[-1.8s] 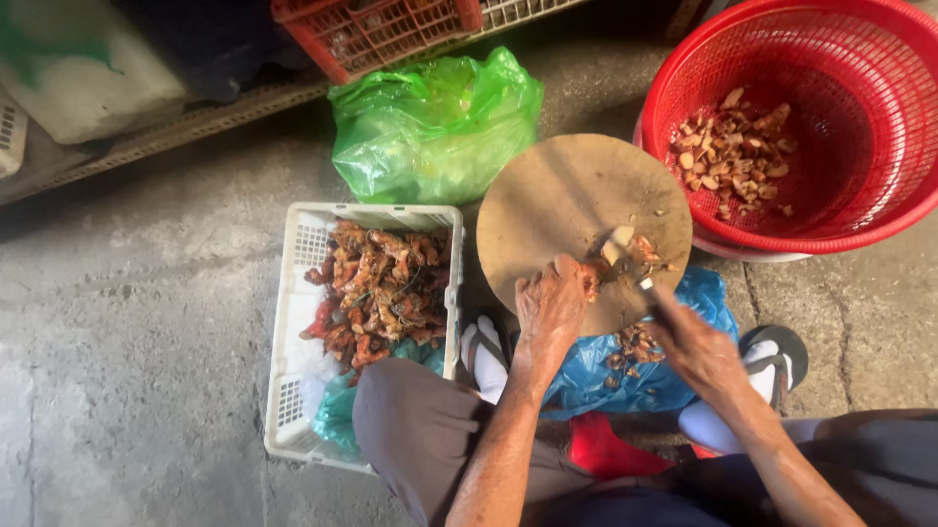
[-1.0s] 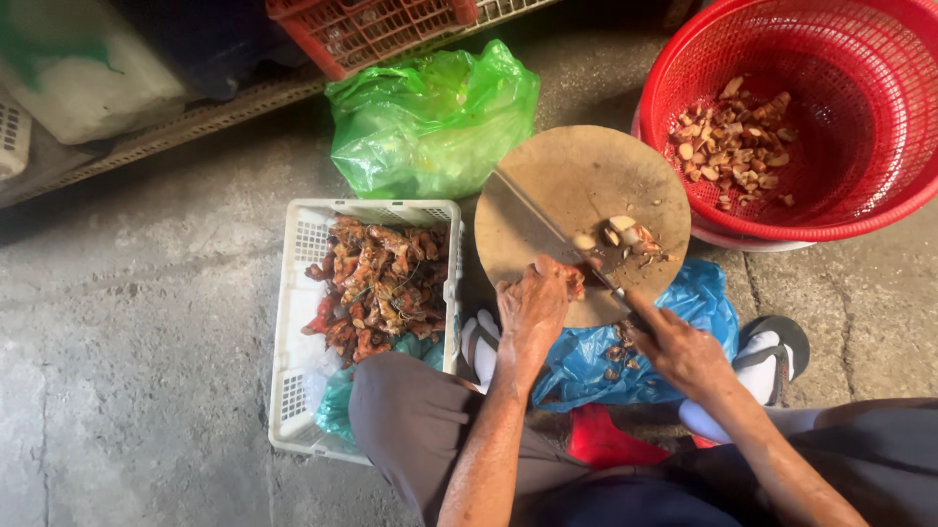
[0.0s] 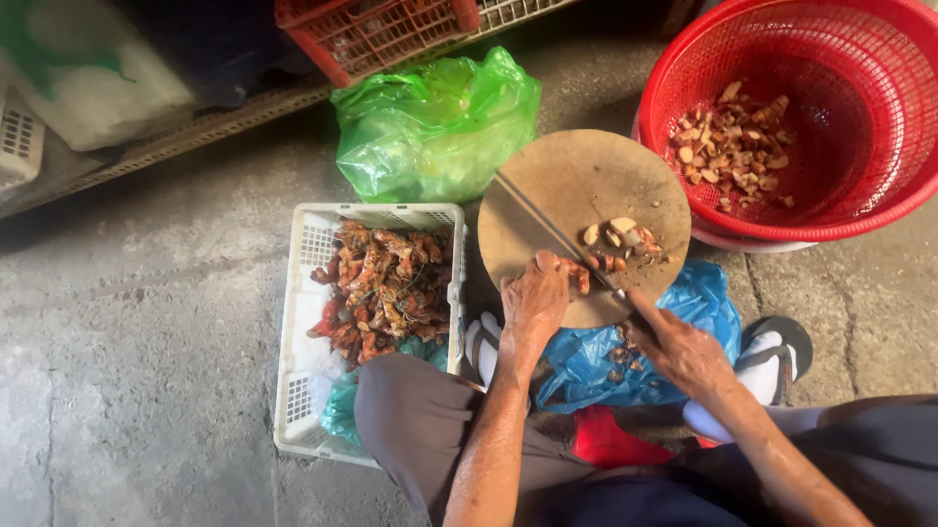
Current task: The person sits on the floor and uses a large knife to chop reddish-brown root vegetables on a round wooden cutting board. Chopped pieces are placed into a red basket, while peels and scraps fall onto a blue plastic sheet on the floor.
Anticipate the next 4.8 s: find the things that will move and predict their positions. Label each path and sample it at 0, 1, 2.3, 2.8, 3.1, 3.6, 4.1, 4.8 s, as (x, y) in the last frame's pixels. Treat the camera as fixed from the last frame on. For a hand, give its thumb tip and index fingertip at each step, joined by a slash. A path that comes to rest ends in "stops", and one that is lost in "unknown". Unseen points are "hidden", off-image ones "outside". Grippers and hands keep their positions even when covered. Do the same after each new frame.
large knife with black handle: (583, 261) (609, 263) (618, 262) (630, 245) (615, 240) (620, 240) (611, 252) (611, 245)
small reddish-brown root: (573, 274) (557, 275) (575, 271) (572, 256) (593, 263) (601, 261) (592, 265) (592, 263)
left hand: (563, 267)/(549, 266) (538, 265)/(530, 263) (568, 280)/(567, 302) (570, 279)/(551, 268) (586, 282)/(576, 268) (594, 285)/(587, 278) (594, 289)/(582, 270) (583, 278)/(578, 268)
right hand: (635, 338)/(634, 292) (666, 345)/(667, 296) (662, 342)/(660, 301) (669, 334)/(680, 286) (660, 334)/(666, 283) (659, 323)/(668, 274) (648, 328)/(653, 276) (652, 327)/(657, 278)

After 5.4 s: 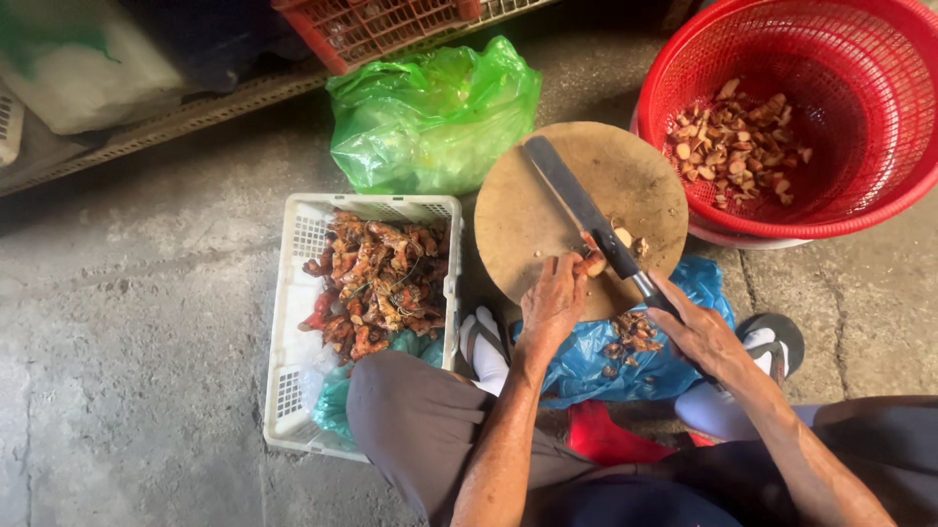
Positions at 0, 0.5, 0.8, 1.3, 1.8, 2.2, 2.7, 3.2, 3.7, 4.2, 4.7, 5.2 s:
large knife with black handle: (608, 240) (600, 242) (616, 216) (607, 219) (607, 230) (598, 240) (590, 245) (599, 251) (583, 253) (595, 239) (597, 282) (723, 243)
left hand: (584, 273)/(579, 260) (585, 271)/(579, 260) (583, 275)/(579, 260) (582, 268)/(575, 256) (580, 276)/(570, 257) (580, 271)/(572, 259) (585, 275)/(576, 261) (583, 276)/(580, 260) (587, 275)/(578, 265) (577, 268)/(572, 261) (530, 247)/(534, 246) (520, 243)/(530, 245)
right hand: (651, 318)/(654, 274) (638, 318)/(644, 268) (657, 318)/(671, 271) (654, 324)/(667, 275) (651, 326)/(658, 277) (645, 333)/(650, 284) (637, 330)/(637, 281) (641, 316)/(637, 276) (638, 329)/(632, 282) (642, 328)/(648, 278) (658, 369)/(657, 319) (739, 336)/(758, 295)

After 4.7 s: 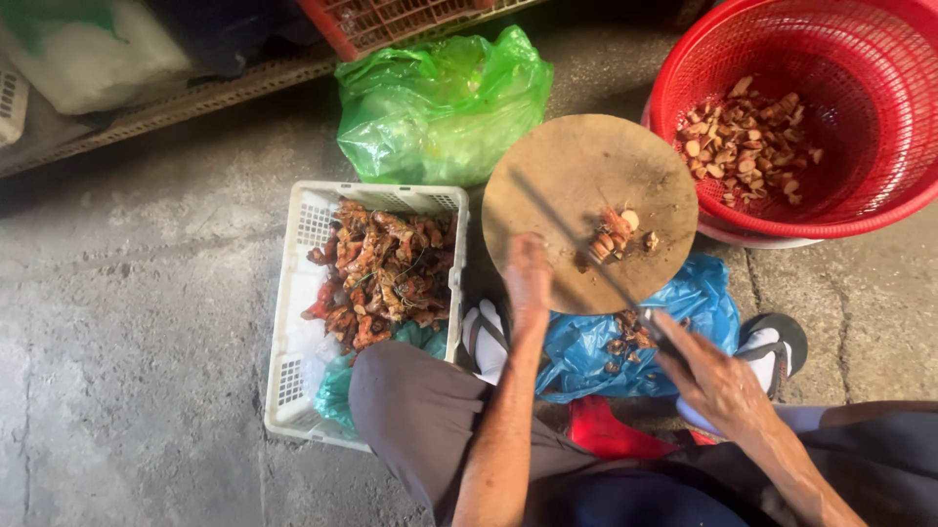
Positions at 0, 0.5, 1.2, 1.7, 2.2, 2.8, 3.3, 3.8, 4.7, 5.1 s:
large knife with black handle: (604, 275) (732, 239) (629, 227) (643, 258) (658, 250) (671, 266) (674, 260) (646, 247) (714, 257) (663, 263)
large branched reddish-brown root: hidden hidden hidden (352, 269) (353, 272) (582, 246) (584, 253) (579, 262) (536, 243) (536, 243)
left hand: (536, 239)/(540, 238) (527, 235)/(537, 237) (639, 340)/(642, 322) (365, 278)/(339, 261) (340, 279)/(343, 270) (536, 239)/(570, 228) (580, 269)/(573, 257) (577, 289)/(575, 274) (646, 287)/(645, 244) (648, 325)/(651, 318)
right hand: (663, 364)/(663, 314) (745, 333)/(766, 292) (695, 334)/(695, 289) (670, 326)/(684, 288) (691, 333)/(702, 295) (695, 347)/(712, 303) (693, 345)/(713, 303) (675, 331)/(689, 285) (733, 349)/(747, 298) (697, 356)/(711, 309)

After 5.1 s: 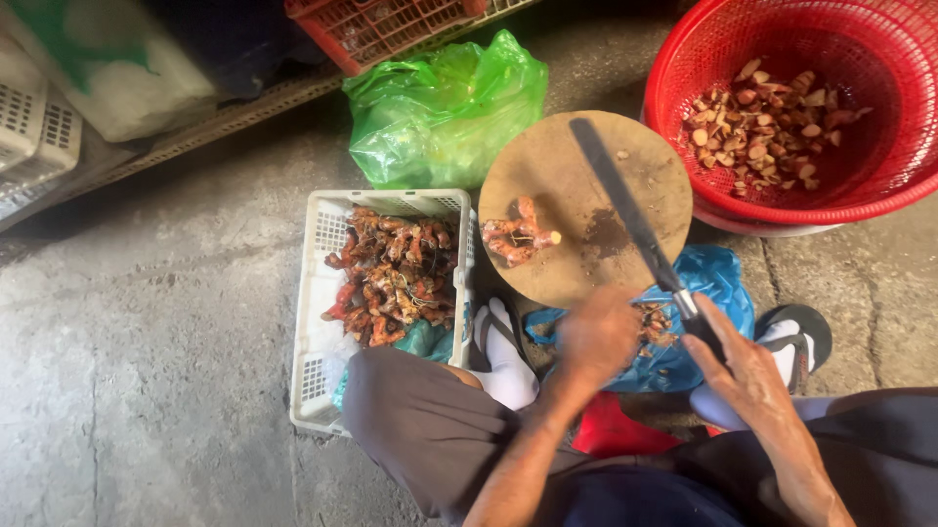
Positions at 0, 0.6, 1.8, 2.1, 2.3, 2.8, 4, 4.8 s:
large knife with black handle: (651, 249) (631, 263) (634, 251) (615, 250) (612, 243) (611, 234) (620, 212) (699, 186)
large branched reddish-brown root: (517, 234) (516, 232) (570, 251) (582, 249) (583, 250) (585, 249) (589, 245) (578, 251)
left hand: (632, 311)/(635, 305) (499, 241)/(479, 232) (565, 267)/(552, 251) (573, 268)/(555, 257) (578, 277)/(564, 265) (582, 284)/(568, 270) (583, 280)/(569, 275) (565, 260)/(559, 263)
right hand: (687, 343)/(702, 294) (661, 340)/(672, 297) (664, 341)/(682, 295) (641, 320)/(652, 278) (642, 320)/(655, 276) (643, 307)/(652, 263) (654, 309)/(668, 258) (719, 262)/(727, 237)

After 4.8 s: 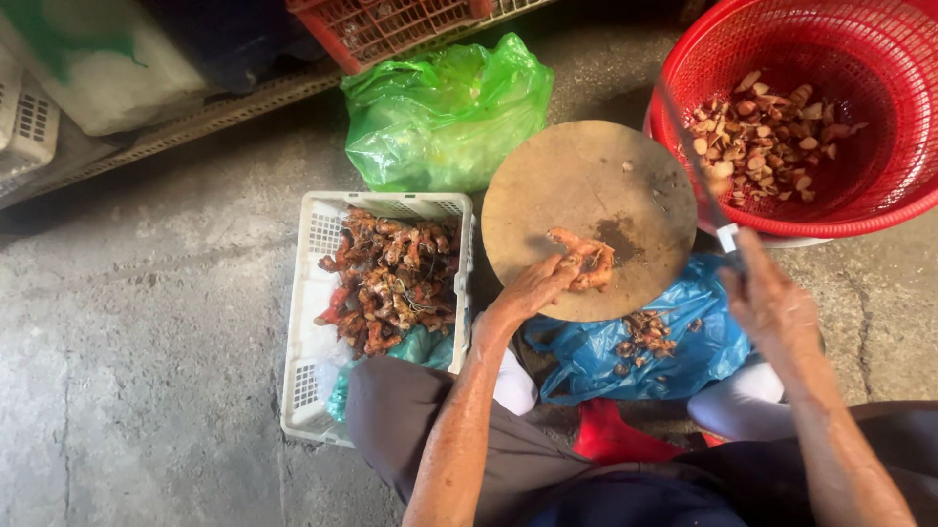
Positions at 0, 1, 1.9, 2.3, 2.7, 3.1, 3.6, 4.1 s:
large knife with black handle: (706, 198) (634, 229) (615, 240) (622, 220) (619, 219) (601, 252) (698, 204) (615, 248)
large branched reddish-brown root: (585, 261) (609, 265) (596, 269) (598, 267) (596, 268) (594, 270) (593, 265) (602, 261)
left hand: (573, 269)/(565, 272) (596, 305)/(595, 283) (583, 297)/(584, 287) (578, 298)/(585, 285) (574, 300)/(584, 283) (575, 298)/(587, 281) (567, 291)/(584, 266) (593, 272)/(567, 273)
right hand: (726, 273)/(733, 249) (669, 318)/(686, 271) (654, 312)/(660, 268) (658, 314)/(665, 269) (663, 320)/(672, 272) (657, 329)/(654, 285) (714, 283)/(727, 245) (651, 333)/(660, 284)

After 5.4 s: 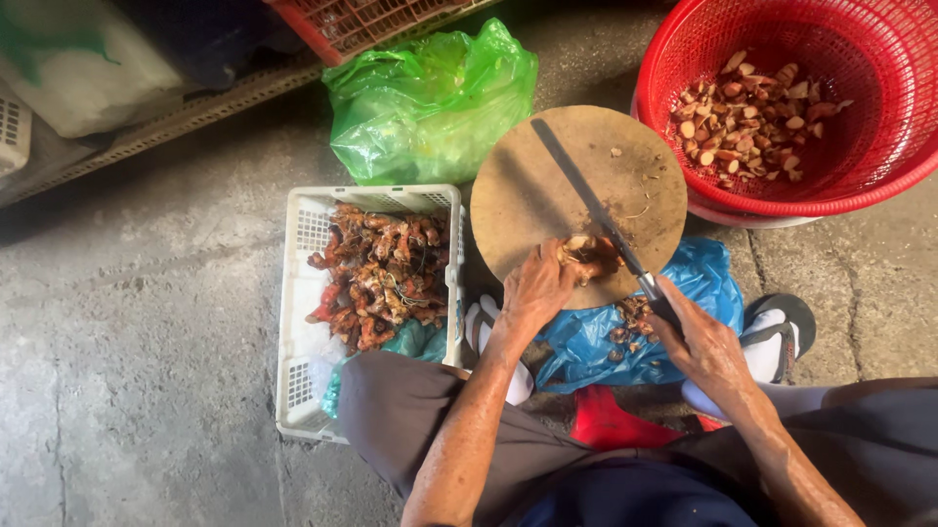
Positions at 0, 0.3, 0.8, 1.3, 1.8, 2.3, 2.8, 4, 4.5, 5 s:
large knife with black handle: (616, 239) (630, 214) (621, 211) (613, 226) (606, 235) (610, 236) (596, 240) (635, 232) (633, 233) (604, 239)
large branched reddish-brown root: (589, 258) (590, 257) (587, 251) (582, 257) (584, 254) (590, 255) (584, 259) (566, 251) (568, 248) (579, 243)
left hand: (573, 263)/(558, 241) (567, 262)/(553, 254) (568, 258)/(547, 251) (564, 263)/(544, 256) (569, 259)/(551, 253) (572, 260)/(553, 257) (568, 259)/(552, 256) (548, 252)/(531, 251) (549, 247)/(537, 238) (560, 245)/(556, 235)
right hand: (650, 324)/(663, 275) (662, 316)/(678, 264) (655, 294)/(668, 247) (650, 299)/(657, 251) (647, 310)/(647, 261) (650, 308)/(649, 259) (648, 308)/(649, 257) (693, 290)/(694, 251) (670, 323)/(686, 275) (648, 321)/(656, 273)

